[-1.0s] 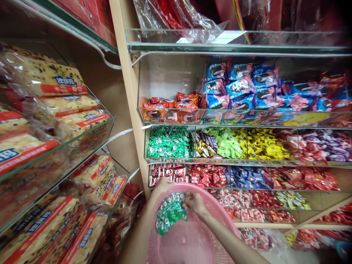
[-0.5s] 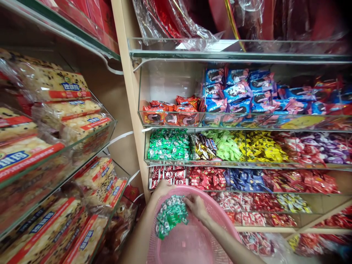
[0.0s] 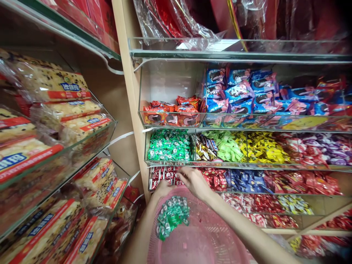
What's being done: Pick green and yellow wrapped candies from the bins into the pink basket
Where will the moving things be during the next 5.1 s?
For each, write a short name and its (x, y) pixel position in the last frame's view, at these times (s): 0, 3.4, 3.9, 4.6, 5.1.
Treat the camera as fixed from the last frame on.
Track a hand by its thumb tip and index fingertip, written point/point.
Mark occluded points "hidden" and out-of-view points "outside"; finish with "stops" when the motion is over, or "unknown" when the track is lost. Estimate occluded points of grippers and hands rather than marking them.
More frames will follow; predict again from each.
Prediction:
green wrapped candy: hidden hidden hidden (178, 152) (179, 165)

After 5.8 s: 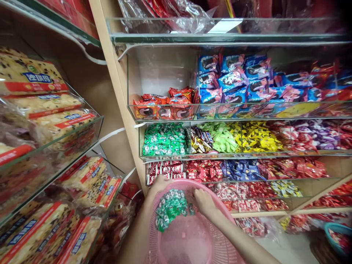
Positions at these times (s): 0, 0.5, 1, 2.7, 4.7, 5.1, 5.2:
pink plastic basket: (195, 230) (192, 223) (193, 222) (192, 226) stops
green wrapped candy: hidden hidden (170, 143) (188, 200) hidden hidden hidden
green wrapped candy: hidden hidden hidden hidden (184, 190) (186, 197) (185, 197)
right hand: (193, 197)/(194, 195) (184, 183)/(186, 185) (172, 146)/(172, 144) (193, 193)/(191, 193) (186, 192)/(185, 187) (189, 195)/(191, 193) (188, 193)/(191, 191)

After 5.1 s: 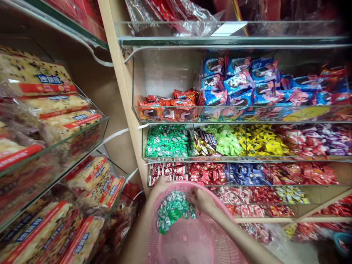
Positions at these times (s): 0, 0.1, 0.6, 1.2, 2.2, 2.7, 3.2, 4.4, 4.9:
pink plastic basket: (194, 230) (194, 230) (194, 226) (193, 219) (193, 221) (195, 229) (193, 224) (193, 219) (193, 219)
green wrapped candy: hidden hidden hidden (175, 142) (174, 144) (191, 201) (191, 201) hidden hidden
right hand: (191, 197)/(192, 195) (190, 195)/(192, 193) (179, 161)/(177, 159) (179, 150)/(175, 148) (175, 144)/(175, 146) (193, 195)/(194, 199) (192, 193)/(192, 194) (182, 150)/(178, 149) (183, 146)/(179, 145)

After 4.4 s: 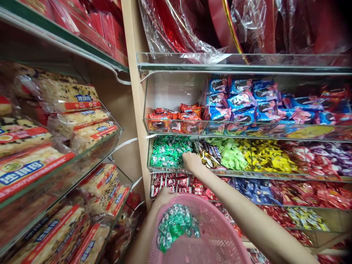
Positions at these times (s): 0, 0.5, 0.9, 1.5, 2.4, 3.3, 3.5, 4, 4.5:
pink plastic basket: (197, 237) (197, 237) (197, 242) (197, 246) (195, 240) (196, 240) (196, 238) (197, 240) (198, 241)
green wrapped candy: hidden (183, 155) (188, 195) (195, 219) (190, 219) hidden hidden hidden hidden
right hand: (187, 160)/(183, 160) (188, 157)/(184, 155) (192, 192)/(187, 193) (198, 216)/(195, 215) (197, 224)/(190, 219) (189, 210)/(190, 214) (184, 180)/(184, 183) (180, 162)/(178, 159) (181, 160)/(179, 159)

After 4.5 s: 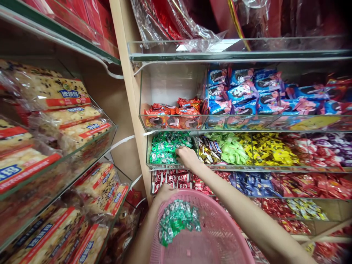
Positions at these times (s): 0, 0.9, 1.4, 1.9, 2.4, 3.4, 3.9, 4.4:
pink plastic basket: (199, 235) (199, 240) (198, 243) (198, 241) (198, 237) (197, 233) stops
green wrapped candy: (177, 153) (166, 205) (193, 207) (194, 208) hidden hidden hidden hidden
right hand: (180, 156)/(178, 155) (174, 206)/(170, 208) (197, 206)/(196, 207) (197, 206)/(192, 205) (189, 189)/(184, 188) (183, 151)/(179, 149) (181, 149)/(180, 151) (182, 146)/(180, 148)

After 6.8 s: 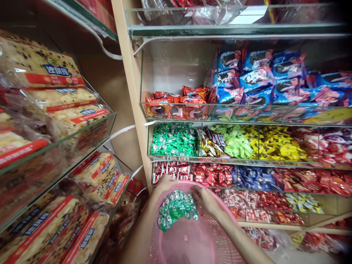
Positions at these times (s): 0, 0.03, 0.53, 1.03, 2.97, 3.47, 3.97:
pink plastic basket: (196, 230) (196, 230) (195, 225) hidden (196, 227) (195, 225) (195, 220)
right hand: (195, 193)/(192, 193) (195, 193)/(192, 192) (196, 190)/(193, 193) (186, 175)/(181, 175) (194, 191)/(194, 199) (192, 190)/(190, 192) (186, 174)/(183, 176)

